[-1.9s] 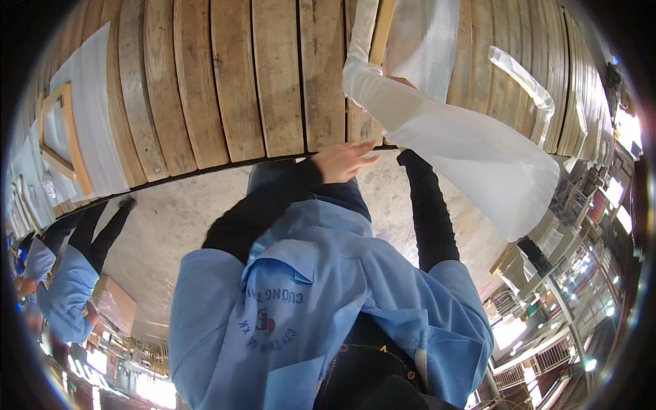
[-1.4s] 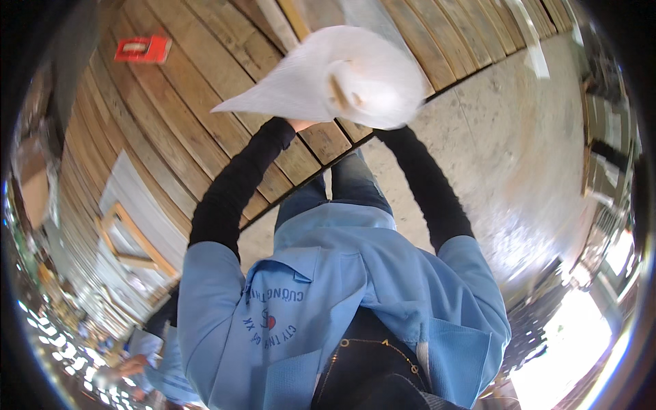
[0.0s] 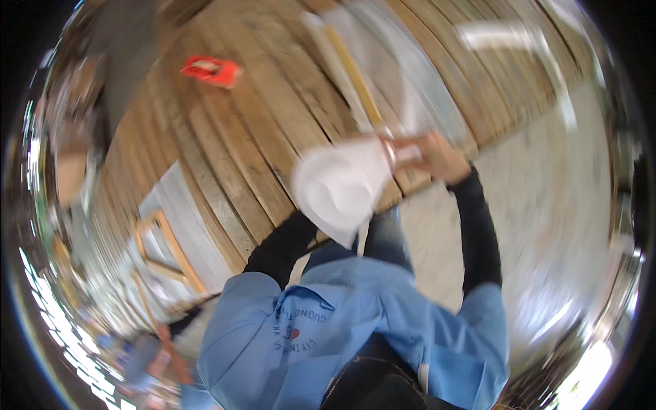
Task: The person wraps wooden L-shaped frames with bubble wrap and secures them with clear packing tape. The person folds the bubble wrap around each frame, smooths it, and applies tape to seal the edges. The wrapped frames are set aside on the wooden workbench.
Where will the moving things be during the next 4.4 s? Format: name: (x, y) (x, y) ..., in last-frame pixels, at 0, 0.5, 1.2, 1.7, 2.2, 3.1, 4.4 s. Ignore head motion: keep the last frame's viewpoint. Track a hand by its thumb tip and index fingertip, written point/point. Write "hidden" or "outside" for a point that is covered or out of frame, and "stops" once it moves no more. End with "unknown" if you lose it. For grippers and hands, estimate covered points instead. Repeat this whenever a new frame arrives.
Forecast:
wooden L-shaped frame: (364, 138) (342, 152) (326, 141) (330, 148) (340, 169) (329, 168) (329, 167)
translucent white wrap sheet: (348, 174) (336, 127) (324, 130) (327, 154) (319, 222) (265, 188) (264, 174)
left hand: (373, 184)/(371, 153) (362, 197)/(362, 165) (344, 195)/(345, 173) (336, 204)/(342, 170) (342, 183)/(348, 177) (315, 169)/(333, 169) (317, 188)/(322, 153)
right hand: (399, 171)/(390, 143) (258, 47)/(259, 48) (235, 59)/(241, 63) (258, 80)/(272, 72) (368, 140)/(372, 138) (345, 220)/(338, 211) (375, 168)/(383, 148)

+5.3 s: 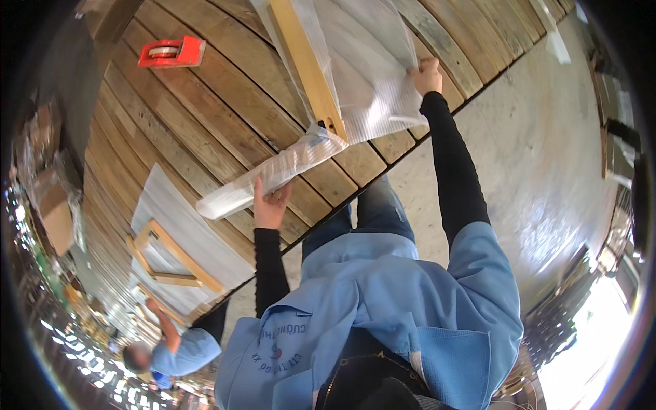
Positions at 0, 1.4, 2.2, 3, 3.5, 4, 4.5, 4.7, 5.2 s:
wooden L-shaped frame: (318, 128) (296, 113) (273, 129) (261, 176) (217, 154) (186, 124) (318, 187) (304, 194) (248, 193)
translucent white wrap sheet: (354, 87) (299, 118) (287, 123) (271, 164) (209, 144) (151, 105) (282, 212) (291, 270) (203, 243)
left hand: (259, 181)/(273, 181) (302, 72)/(298, 83) (215, 76)/(258, 63) (190, 157)/(226, 105) (190, 168)/(210, 106) (292, 145)/(255, 119) (309, 174)/(299, 155) (294, 170)/(296, 158) (313, 178)/(297, 156)
right hand: (404, 67)/(423, 59) (321, 90)/(311, 93) (290, 195)/(276, 179) (326, 189)/(314, 159) (332, 221)/(312, 202) (312, 176)/(314, 142) (317, 161)/(315, 141) (315, 164)/(313, 147) (289, 141)/(269, 134)

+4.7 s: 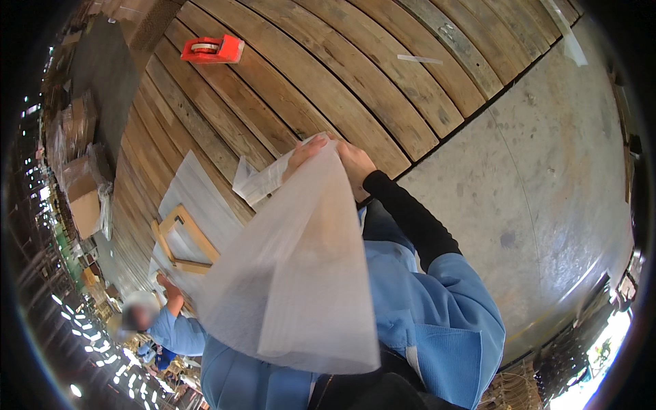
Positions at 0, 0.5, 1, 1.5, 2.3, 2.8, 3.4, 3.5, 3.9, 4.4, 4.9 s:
wooden L-shaped frame: (323, 190) (269, 176) (258, 146) (276, 129) (250, 151) (238, 167) (201, 90) (195, 87) (213, 90) (205, 88) (214, 94)
translucent white wrap sheet: (302, 261) (218, 211) (208, 121) (246, 111) (220, 207) (189, 239) (161, 84) (164, 81) (203, 84) (201, 83) (205, 89)
left hand: (315, 166)/(318, 155) (329, 169)/(316, 149) (309, 139)/(285, 128) (312, 151)/(301, 133) (258, 182)/(237, 166) (251, 189)/(231, 173) (221, 101)/(198, 90) (222, 99)/(200, 88) (220, 94)/(197, 81) (223, 93)/(199, 79) (231, 99)/(205, 87)
right hand: (336, 163)/(334, 147) (305, 127)/(290, 123) (333, 163)/(322, 139) (282, 175)/(282, 145) (220, 45)/(231, 41) (237, 46)/(244, 51) (251, 57)/(236, 77) (233, 84)/(222, 104) (236, 117)/(231, 137) (243, 92)/(228, 106) (236, 104)/(229, 132)

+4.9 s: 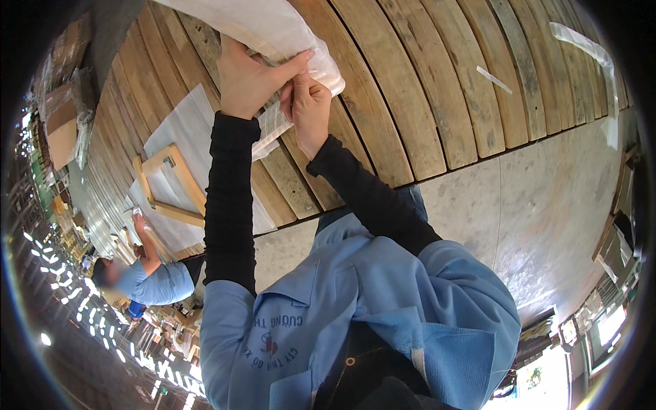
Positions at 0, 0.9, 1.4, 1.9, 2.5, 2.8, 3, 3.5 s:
wooden L-shaped frame: (282, 41) (254, 78) (283, 128) (370, 63) (333, 82) stops
translucent white wrap sheet: (266, 29) (164, 95) (266, 135) (371, 64) (330, 83) stops
red tape dispenser: outside outside outside outside outside outside (266, 94) (234, 133)
left hand: (303, 56)/(264, 25) (278, 92)/(259, 64) (148, 177)/(138, 169) (318, 91)/(328, 87) (288, 227)/(296, 220) (300, 254)/(303, 252) (282, 247)/(279, 245) (249, 267)/(252, 263)
right hand: (305, 63)/(282, 95) (300, 112)/(314, 43) (383, 151)/(329, 107) (443, 64)/(453, 52) outside (257, 13)/outside (246, 133)/(265, 98) (205, 174)/(218, 142)

